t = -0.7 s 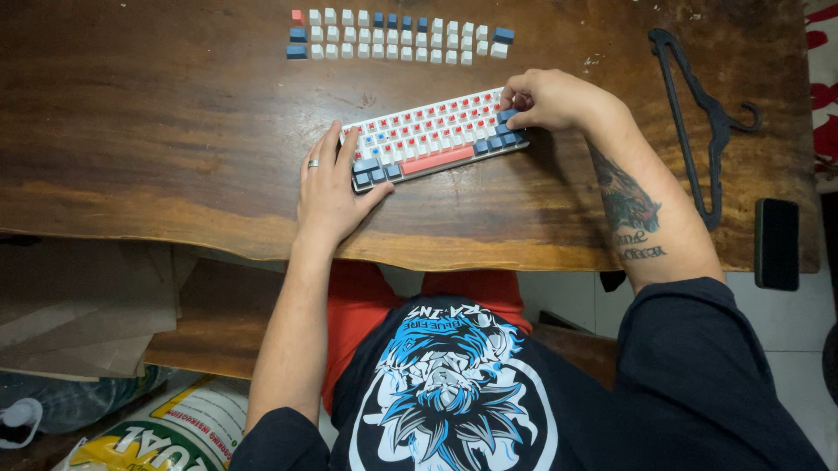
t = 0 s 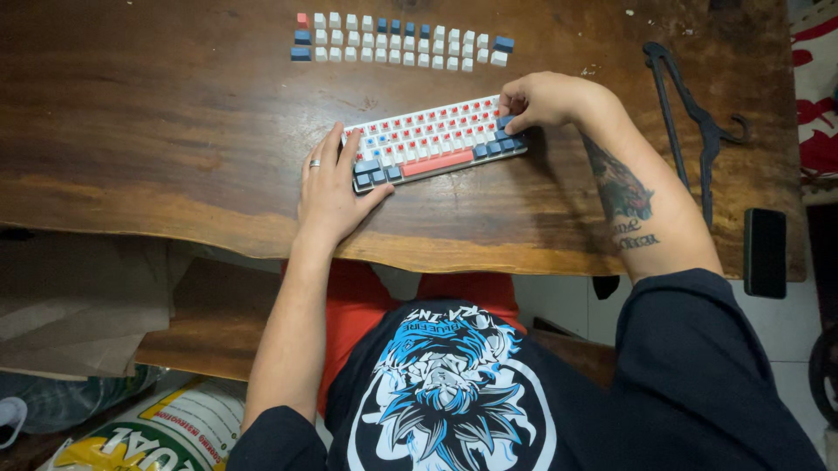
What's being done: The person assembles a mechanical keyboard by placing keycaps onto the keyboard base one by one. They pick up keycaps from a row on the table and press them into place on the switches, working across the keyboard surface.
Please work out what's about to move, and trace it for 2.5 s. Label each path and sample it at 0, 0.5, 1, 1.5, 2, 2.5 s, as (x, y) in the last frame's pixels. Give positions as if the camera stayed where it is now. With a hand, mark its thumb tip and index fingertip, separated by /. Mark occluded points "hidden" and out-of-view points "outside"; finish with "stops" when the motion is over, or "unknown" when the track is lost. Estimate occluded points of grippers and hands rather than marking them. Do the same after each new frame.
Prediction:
dark blue Enter keycap: (505, 122) (504, 120) (510, 124) (508, 133) (505, 141) (502, 144)
left hand: (390, 192)/(357, 129) (388, 192)/(353, 129) (457, 193)/(455, 151) (501, 140)/(495, 129) (501, 149)/(499, 138) (499, 150)/(497, 139)
right hand: (510, 131)/(506, 114) (511, 131)/(505, 111) (515, 138)/(514, 114) (511, 144)/(517, 131) (506, 149)/(511, 140) (507, 153)/(513, 145)

